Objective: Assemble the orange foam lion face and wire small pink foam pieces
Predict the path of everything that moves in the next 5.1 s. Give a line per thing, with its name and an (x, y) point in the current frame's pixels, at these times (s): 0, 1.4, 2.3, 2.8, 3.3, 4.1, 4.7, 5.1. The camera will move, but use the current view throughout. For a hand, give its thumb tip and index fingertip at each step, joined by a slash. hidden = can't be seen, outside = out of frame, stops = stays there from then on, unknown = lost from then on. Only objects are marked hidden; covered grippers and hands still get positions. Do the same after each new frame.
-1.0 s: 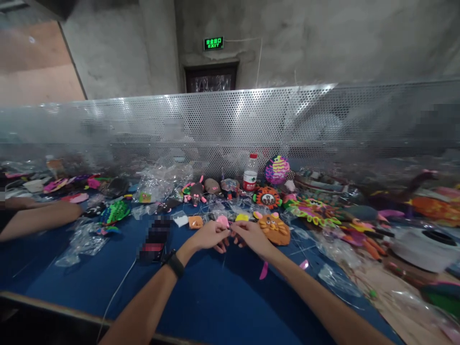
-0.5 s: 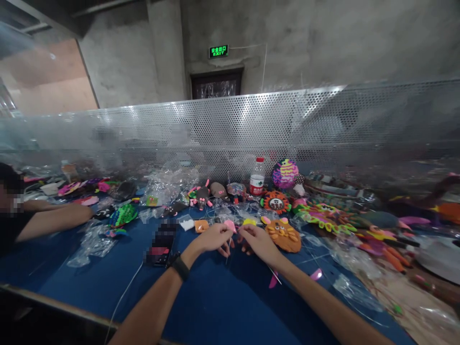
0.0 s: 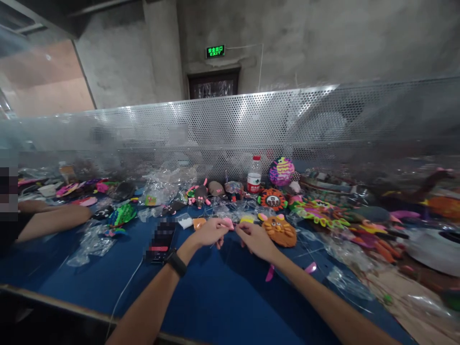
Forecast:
thin metal wire: hidden hidden (259, 256) (251, 271) (197, 256) (204, 256) (216, 269) (215, 270)
left hand: (229, 231)/(231, 234) (236, 228)/(236, 232) (232, 238)/(230, 247) (236, 223)/(233, 230) (230, 216)/(233, 222) (236, 224)/(235, 228) (238, 227)/(237, 225) (237, 226)/(235, 230)
right hand: (236, 228)/(234, 234) (257, 220)/(256, 223) (237, 217)/(234, 223) (232, 227)/(235, 238) (234, 224)/(237, 235) (232, 221)/(235, 233) (233, 220)/(242, 234) (232, 221)/(239, 235)

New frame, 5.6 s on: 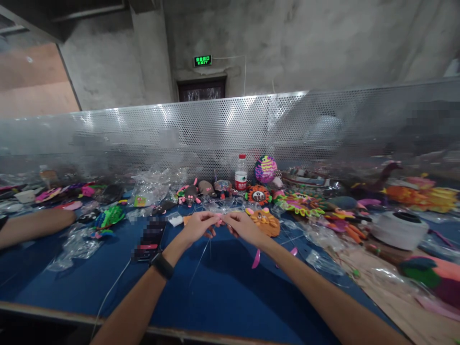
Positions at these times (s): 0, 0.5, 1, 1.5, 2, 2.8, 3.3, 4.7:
thin metal wire: (201, 259) (200, 249) (200, 249) (206, 260) (206, 260) (206, 262) stops
right hand: (219, 215)/(224, 228) (222, 215)/(232, 227) (221, 218)/(226, 229) (220, 217)/(217, 219) (220, 219)/(218, 219) (221, 219)/(219, 213) stops

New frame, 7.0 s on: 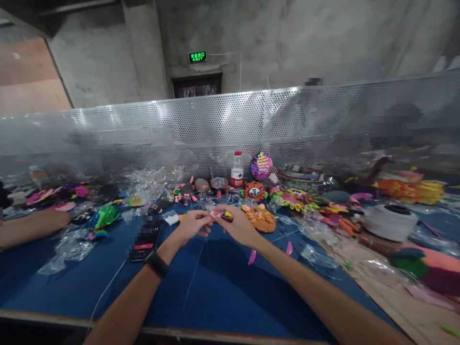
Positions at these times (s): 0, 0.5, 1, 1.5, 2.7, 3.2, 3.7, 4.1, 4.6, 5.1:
right hand: (215, 218)/(211, 212) (217, 216)/(213, 212) (219, 211)/(217, 204) (215, 216)/(212, 211) (215, 217)/(212, 212) (216, 217)/(212, 214) (216, 219)/(210, 215) (216, 218)/(209, 217) (220, 220)/(210, 222) (215, 213)/(212, 217)

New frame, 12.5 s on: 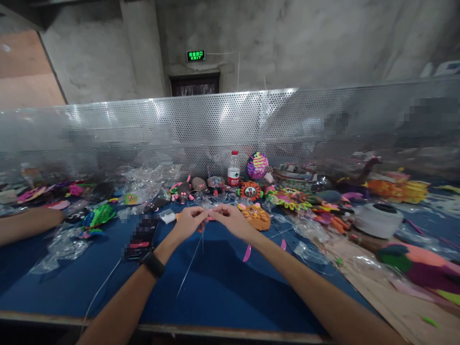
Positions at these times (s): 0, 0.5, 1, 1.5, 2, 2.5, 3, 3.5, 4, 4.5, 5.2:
thin metal wire: (193, 257) (192, 258) (192, 259) (197, 263) (197, 263) (198, 264) (207, 264) (208, 261) (214, 257) (210, 263) (193, 248)

